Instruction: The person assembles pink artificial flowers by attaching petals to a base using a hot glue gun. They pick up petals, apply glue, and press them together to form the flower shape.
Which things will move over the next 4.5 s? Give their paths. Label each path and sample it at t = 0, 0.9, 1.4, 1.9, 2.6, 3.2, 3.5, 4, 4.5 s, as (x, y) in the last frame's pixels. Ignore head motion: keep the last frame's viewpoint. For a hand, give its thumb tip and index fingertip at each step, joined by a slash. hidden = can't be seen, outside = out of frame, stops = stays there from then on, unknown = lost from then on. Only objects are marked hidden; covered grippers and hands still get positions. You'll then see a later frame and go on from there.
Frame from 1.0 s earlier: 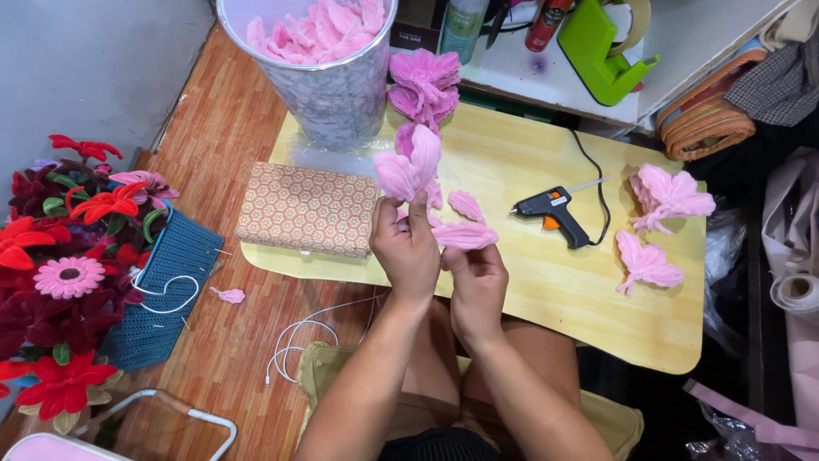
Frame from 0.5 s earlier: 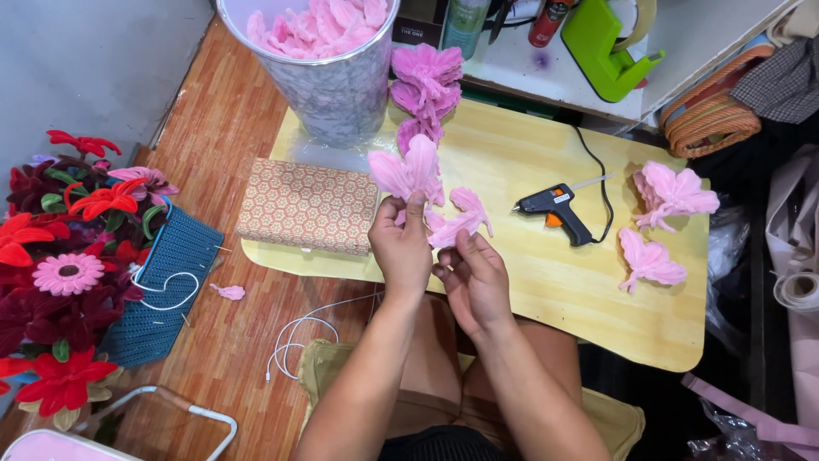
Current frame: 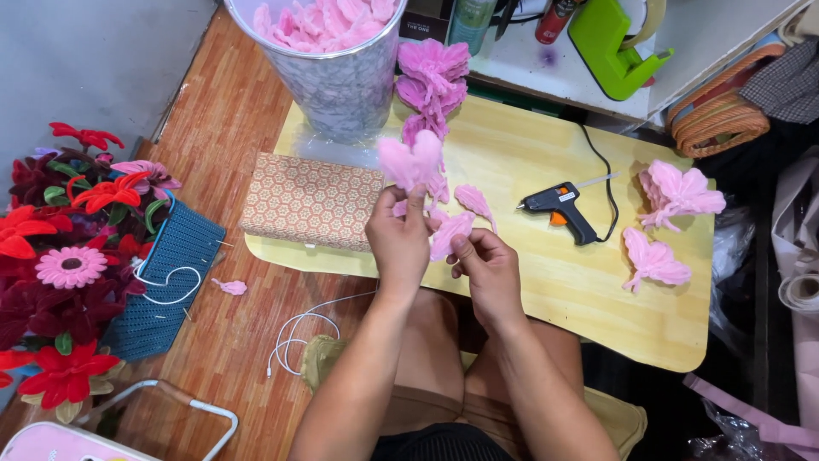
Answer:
light pink petal cluster: (409, 161) (417, 165) (444, 176) (461, 190) (465, 192) (467, 193) (466, 190) (468, 199) (470, 201)
single light pink petal: (449, 234) (444, 233) (496, 196) (503, 195) (505, 196) (505, 196) (505, 196) (513, 209) (518, 210)
left hand: (419, 187)/(416, 196) (424, 189)/(424, 202) (452, 201)/(457, 203) (460, 211)/(466, 217) (462, 212)/(467, 225) (469, 218)/(469, 228) (469, 217)/(470, 230) (474, 226)/(473, 243) (475, 223)/(477, 236)
right hand: (454, 235)/(453, 244) (445, 246)/(445, 246) (495, 206)/(497, 204) (498, 204)/(500, 203) (494, 207)/(500, 204) (490, 209)/(498, 201) (492, 209)/(498, 201) (504, 206)/(515, 188) (503, 208)/(518, 192)

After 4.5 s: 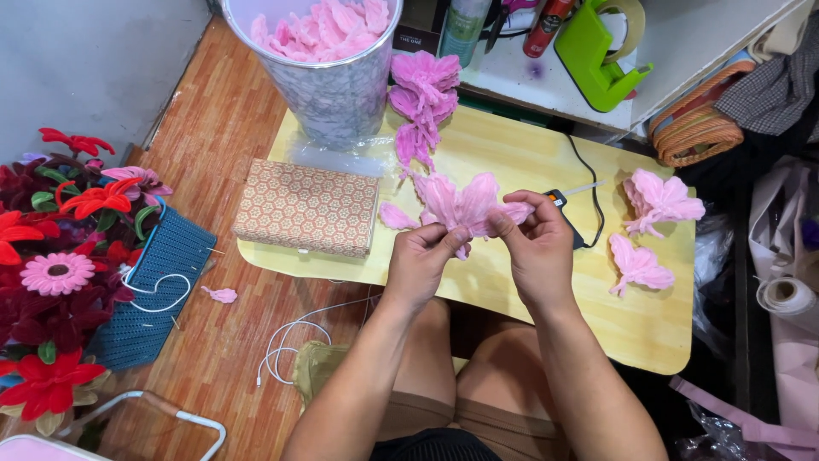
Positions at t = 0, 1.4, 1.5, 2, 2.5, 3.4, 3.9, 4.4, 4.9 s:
light pink petal cluster: (461, 206) (470, 214) (472, 215) (475, 219) (470, 209) (638, 264) (637, 268) (631, 268) (629, 266)
single light pink petal: (507, 215) (502, 232) (501, 234) (501, 240) (509, 223) hidden hidden hidden hidden
left hand: (466, 228)/(467, 240) (470, 236)/(468, 257) (471, 238)/(467, 260) (478, 242)/(471, 265) (470, 235)/(466, 255) (625, 287)/(620, 301) (626, 286)/(627, 298) (614, 295)/(601, 293) (483, 207)/(484, 212)
right hand: (493, 213)/(507, 198) (528, 226)/(528, 215) (529, 227)/(528, 218) (529, 229)/(520, 222) (509, 240)/(507, 220) (628, 288)/(622, 289) stops

